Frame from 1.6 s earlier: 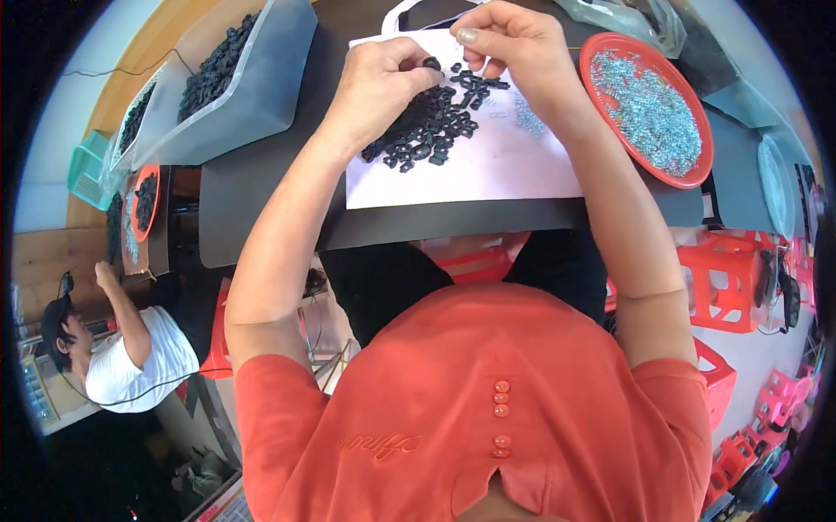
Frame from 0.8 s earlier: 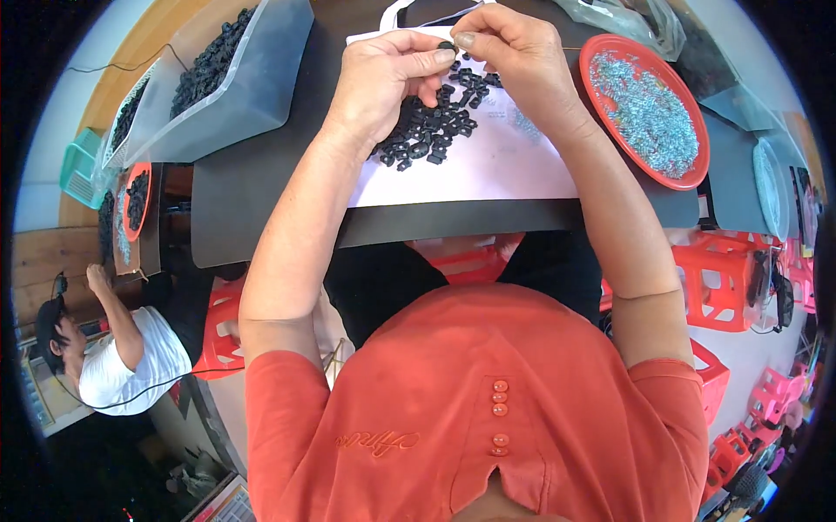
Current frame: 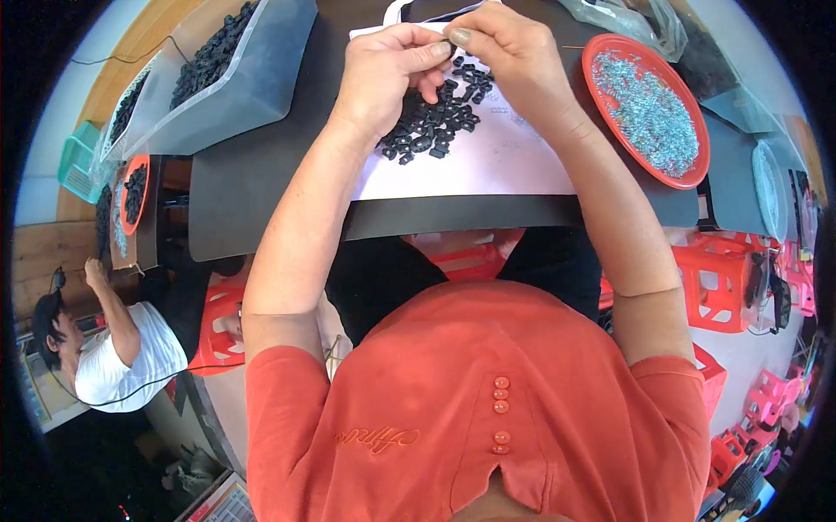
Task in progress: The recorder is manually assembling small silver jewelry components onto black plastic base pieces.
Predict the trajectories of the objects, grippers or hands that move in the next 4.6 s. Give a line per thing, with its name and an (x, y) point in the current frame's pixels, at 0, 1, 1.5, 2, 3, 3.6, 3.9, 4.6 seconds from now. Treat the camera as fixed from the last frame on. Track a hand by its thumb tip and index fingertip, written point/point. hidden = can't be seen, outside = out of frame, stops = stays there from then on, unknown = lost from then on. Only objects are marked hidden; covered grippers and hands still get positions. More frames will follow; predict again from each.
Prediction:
black plastic base piece: (448, 48) (424, 32) (391, 19) (400, 17) (447, 38) (445, 45) (446, 49) (451, 48)
left hand: (445, 45)/(450, 48) (422, 30)/(425, 34) (376, 15)/(387, 17) (389, 17)/(398, 18) (442, 40)/(445, 42) (443, 48)/(445, 48) (445, 53)/(447, 55) (450, 56)/(445, 59)
right hand: (459, 40)/(457, 40) (478, 47)/(470, 41) (382, 72)/(377, 69) (388, 75)/(387, 70) (463, 26)/(450, 20) (455, 34)/(444, 32) (455, 39)/(449, 35) (466, 45)/(455, 37)

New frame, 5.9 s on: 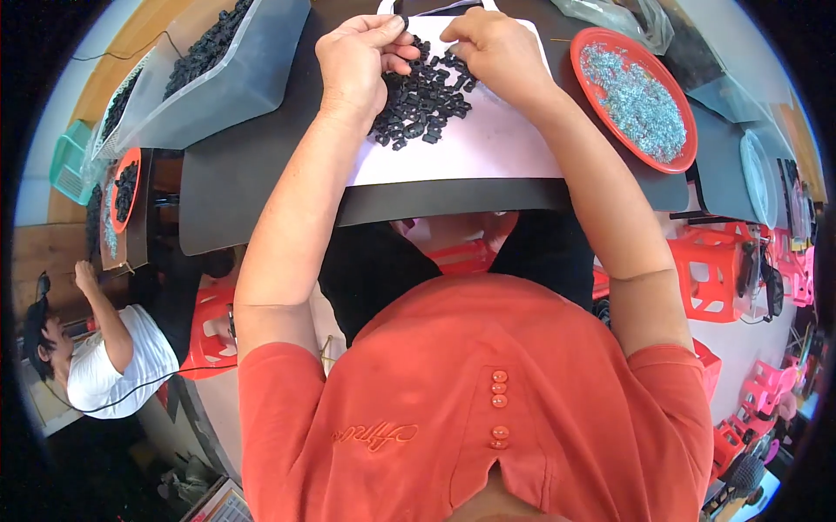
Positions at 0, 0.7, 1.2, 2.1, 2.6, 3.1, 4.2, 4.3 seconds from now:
black plastic base piece: (404, 23) (405, 25) (414, 23) (444, 42) (448, 51) stops
left hand: (399, 20)/(403, 23) (403, 22)/(403, 25) (406, 20)/(416, 22) (439, 42)/(442, 42) (445, 49)/(447, 53) (439, 43)/(442, 46) (442, 48)/(442, 50) (442, 50)/(442, 51)
right hand: (465, 36)/(455, 29) (444, 51)/(441, 44) (405, 79)/(399, 67) (453, 29)/(445, 27) (448, 35)/(445, 35) (445, 27)/(441, 36) (450, 35)/(451, 47) (450, 38)/(451, 49)

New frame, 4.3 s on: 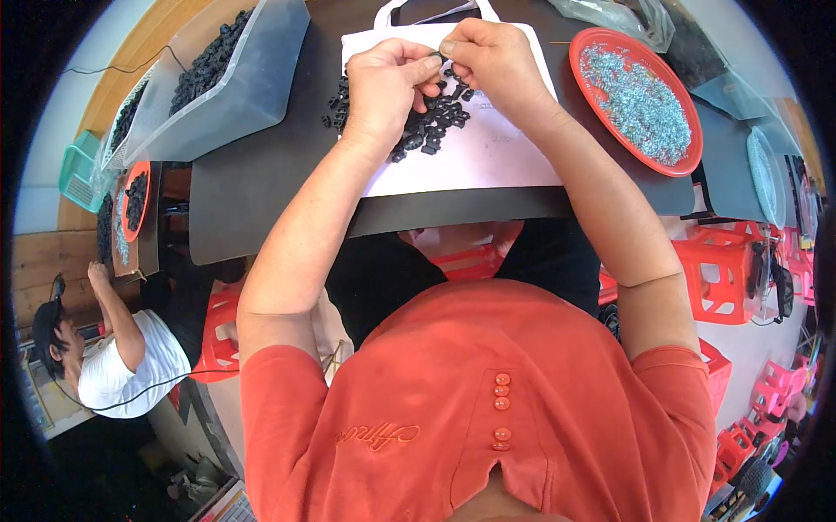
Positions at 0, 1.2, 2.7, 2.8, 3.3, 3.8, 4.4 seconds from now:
right hand: (445, 46)/(447, 57) (458, 52)/(446, 55) (443, 54)/(438, 35) (441, 59)/(436, 34) (430, 67)/(441, 46) (451, 42)/(443, 48) (443, 63)/(451, 53)

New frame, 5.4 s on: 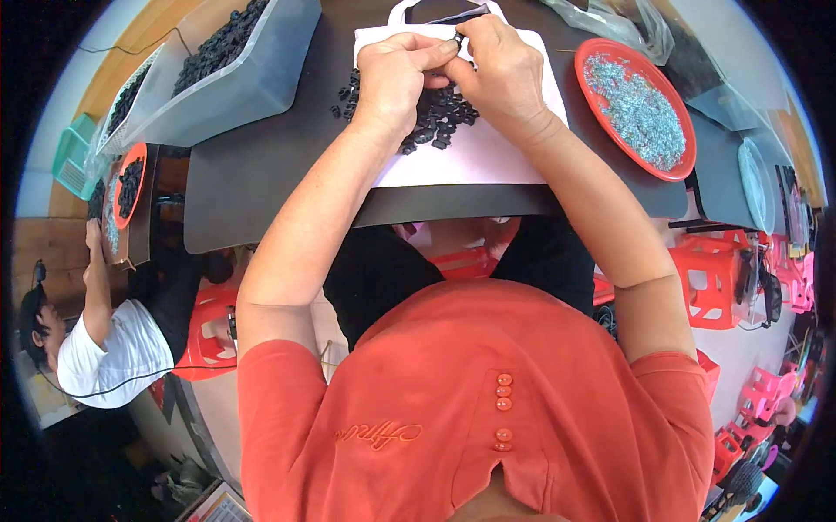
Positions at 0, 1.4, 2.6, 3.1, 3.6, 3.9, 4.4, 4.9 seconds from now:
black plastic base piece: hidden hidden hidden (407, 58) (454, 51) (440, 43) (453, 54) (436, 40)
left hand: (449, 45)/(452, 51) (483, 102)/(484, 94) (365, 84)/(359, 75) (408, 67)/(403, 59) (459, 49)/(454, 47) (448, 49)/(445, 45) (465, 68)/(459, 60) (430, 39)/(435, 43)
right hand: (448, 54)/(461, 32) outside (476, 23)/(479, 27) (462, 40)/(463, 44) (468, 30)/(459, 25) (465, 34)/(459, 29) (464, 44)/(460, 39) (455, 46)/(446, 35)

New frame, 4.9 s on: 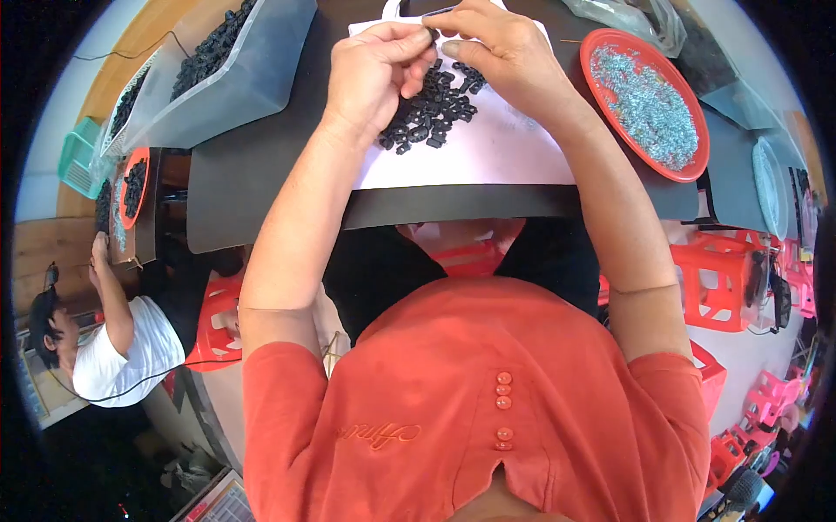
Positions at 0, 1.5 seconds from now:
black plastic base piece: (432, 34) (391, 17)
left hand: (425, 33)/(431, 37) (380, 17)/(390, 16)
right hand: (450, 40)/(441, 29) (378, 82)/(386, 73)

